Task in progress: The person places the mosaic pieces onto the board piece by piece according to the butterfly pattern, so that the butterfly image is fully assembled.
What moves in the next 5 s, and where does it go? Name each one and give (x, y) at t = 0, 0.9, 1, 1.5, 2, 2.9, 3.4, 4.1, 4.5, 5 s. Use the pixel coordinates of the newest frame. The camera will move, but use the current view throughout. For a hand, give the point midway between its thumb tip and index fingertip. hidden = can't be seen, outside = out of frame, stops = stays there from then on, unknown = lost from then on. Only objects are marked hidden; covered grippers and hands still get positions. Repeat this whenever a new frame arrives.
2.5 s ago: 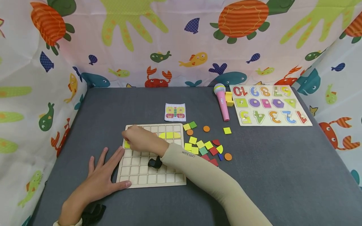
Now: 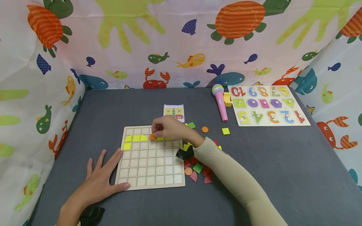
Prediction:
orange round tile: (152, 137) (134, 146) stops
yellow square tile: (185, 127) (185, 127) (185, 127) (185, 127) (185, 127) (175, 124) (148, 137) (142, 146) stops
right hand: (156, 135) (138, 143) (137, 144) (150, 137) (182, 125) (176, 121) (150, 134) (146, 142) (150, 142) (172, 135)

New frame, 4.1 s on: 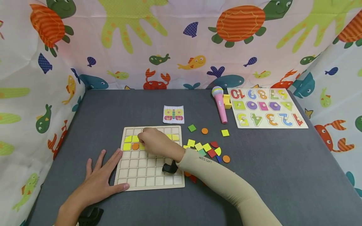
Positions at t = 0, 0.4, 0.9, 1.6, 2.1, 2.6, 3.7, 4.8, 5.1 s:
green square tile: (192, 128) (192, 128) (192, 128) (192, 128) (192, 128) (192, 127) (161, 139) (151, 145) (150, 146)
right hand: (146, 143) (150, 142) (173, 136) (196, 143) (198, 132) (191, 129) (161, 137) (154, 143) (155, 145)

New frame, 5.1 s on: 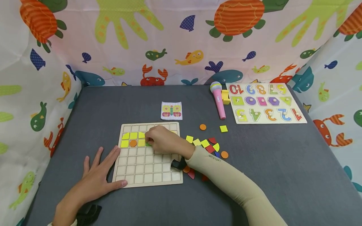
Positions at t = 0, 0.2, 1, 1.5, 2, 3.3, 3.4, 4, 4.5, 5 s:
yellow square tile: (189, 139) (189, 139) (189, 139) (189, 139) (181, 134) (157, 142) stops
right hand: (152, 142) (155, 140) (186, 139) (189, 140) (182, 133) (160, 138) (160, 139) (174, 131) (200, 125) (202, 128)

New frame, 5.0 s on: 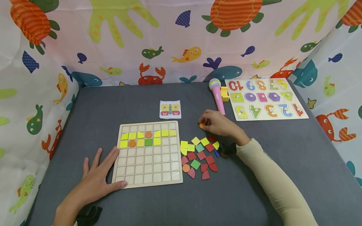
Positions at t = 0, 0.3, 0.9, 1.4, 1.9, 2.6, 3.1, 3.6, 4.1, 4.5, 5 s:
orange round tile: (202, 126) (204, 125) (180, 129) (164, 140) stops
yellow square tile: (223, 127) (223, 127) (223, 127) (223, 127) (223, 127) (223, 127) (223, 126) (221, 128) (193, 129) (177, 135) (173, 140)
right hand: (201, 126) (202, 127) (181, 127) (164, 139) (165, 138) (214, 119) (220, 126) (219, 126) (193, 127) (177, 133) (173, 138)

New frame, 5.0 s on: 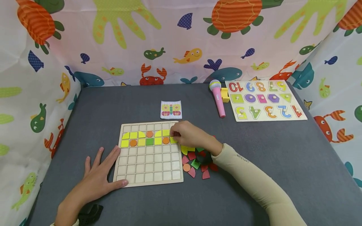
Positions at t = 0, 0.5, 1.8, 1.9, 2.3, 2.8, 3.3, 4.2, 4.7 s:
yellow quarter-circle tile: (184, 151) (184, 151) (185, 142) (185, 142) (174, 140) (133, 146) (122, 151) stops
yellow square tile: (185, 145) (185, 145) (185, 135) stops
right hand: (174, 138) (176, 137) (189, 144) (188, 144) (174, 139) (136, 146) (127, 148) (127, 148) (141, 142)

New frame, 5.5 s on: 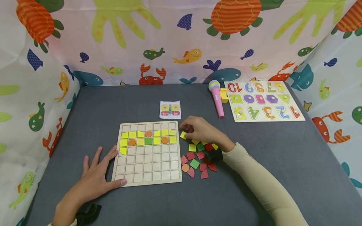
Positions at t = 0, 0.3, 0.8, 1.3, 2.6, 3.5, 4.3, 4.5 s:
yellow square tile: (183, 135) (183, 135) (181, 135) (148, 142) (131, 151) stops
yellow square tile: (195, 141) (195, 141) (195, 141) (195, 141) (195, 141) (195, 141) (183, 136) (171, 137)
right hand: (184, 133) (183, 137) (181, 134) (152, 139) (139, 146) (192, 137) (182, 134) (171, 135)

